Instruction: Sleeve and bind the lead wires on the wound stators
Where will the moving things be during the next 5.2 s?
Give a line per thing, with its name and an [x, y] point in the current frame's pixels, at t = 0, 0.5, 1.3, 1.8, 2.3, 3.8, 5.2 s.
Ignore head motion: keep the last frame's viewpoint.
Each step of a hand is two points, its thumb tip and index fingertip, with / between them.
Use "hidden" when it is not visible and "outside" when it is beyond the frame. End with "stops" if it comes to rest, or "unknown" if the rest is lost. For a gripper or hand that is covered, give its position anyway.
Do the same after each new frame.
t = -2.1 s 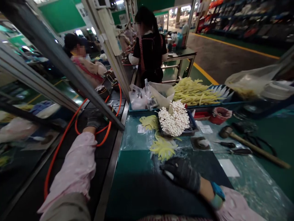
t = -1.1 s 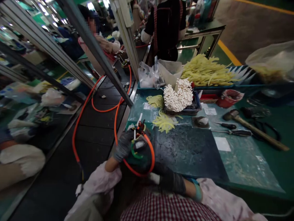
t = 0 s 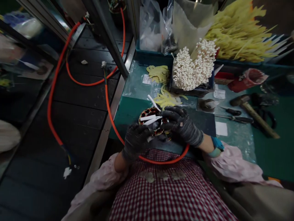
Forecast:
wound stator with orange cable and white-sleeved leads: [151, 123] [150, 122] [153, 123] [152, 121] [154, 122] [158, 123] [151, 118]
left hand: [150, 133]/[152, 132] [153, 134]/[156, 127] [175, 134]/[179, 129] [175, 135]/[177, 133] [145, 91]/[144, 91] [158, 107]/[156, 106] [153, 118]/[150, 110]
right hand: [162, 126]/[156, 122] [160, 129]/[154, 126] [188, 157]/[177, 153] unknown

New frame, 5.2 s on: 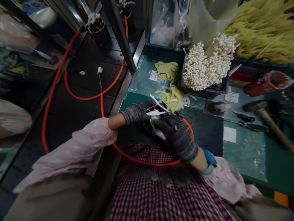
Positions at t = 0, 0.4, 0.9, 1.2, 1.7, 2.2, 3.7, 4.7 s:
wound stator with orange cable and white-sleeved leads: [154, 117] [153, 120] [152, 127] [150, 127] [149, 128] [156, 128] [165, 130] [166, 126]
left hand: [157, 117]/[154, 108] [159, 120]/[154, 111] [156, 129]/[148, 117] [152, 130]/[145, 118] [146, 144]/[143, 116] [153, 142]/[148, 116] [166, 147]/[159, 117] [165, 135]/[162, 111]
right hand: [152, 129]/[150, 122] [149, 133]/[146, 128] [151, 137]/[144, 132] [149, 140]/[143, 133] [149, 141]/[141, 137] unknown

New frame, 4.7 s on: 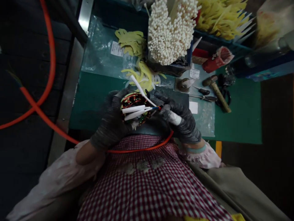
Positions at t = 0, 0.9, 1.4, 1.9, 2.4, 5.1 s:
wound stator with orange cable and white-sleeved leads: [136, 109] [146, 110] [146, 108] [144, 108] [129, 100] [127, 101]
left hand: [139, 119]/[129, 91] [140, 121]/[137, 93] [140, 121]/[137, 93] [139, 121]/[137, 92] [122, 106]/[129, 96] [135, 114]/[138, 109]
right hand: [163, 111]/[155, 112] [146, 120]/[142, 107] [146, 119]/[145, 94] [144, 118]/[142, 98] [133, 103]/[128, 101] [132, 105]/[132, 105]

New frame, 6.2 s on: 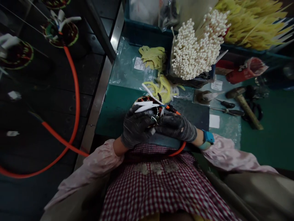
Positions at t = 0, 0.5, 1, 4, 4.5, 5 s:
left hand: [154, 126]/[156, 120] [155, 127]/[157, 121] [136, 125]/[144, 127] [147, 125]/[145, 120] [147, 127]/[146, 120] [146, 125]/[144, 120]
right hand: [157, 131]/[154, 129] [157, 96]/[151, 95] [144, 105]/[133, 89] unknown

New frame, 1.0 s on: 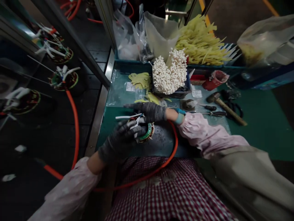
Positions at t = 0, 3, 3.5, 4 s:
left hand: [133, 139]/[140, 140] [144, 139]/[142, 134] [144, 140]/[143, 134] [143, 138]/[141, 134]

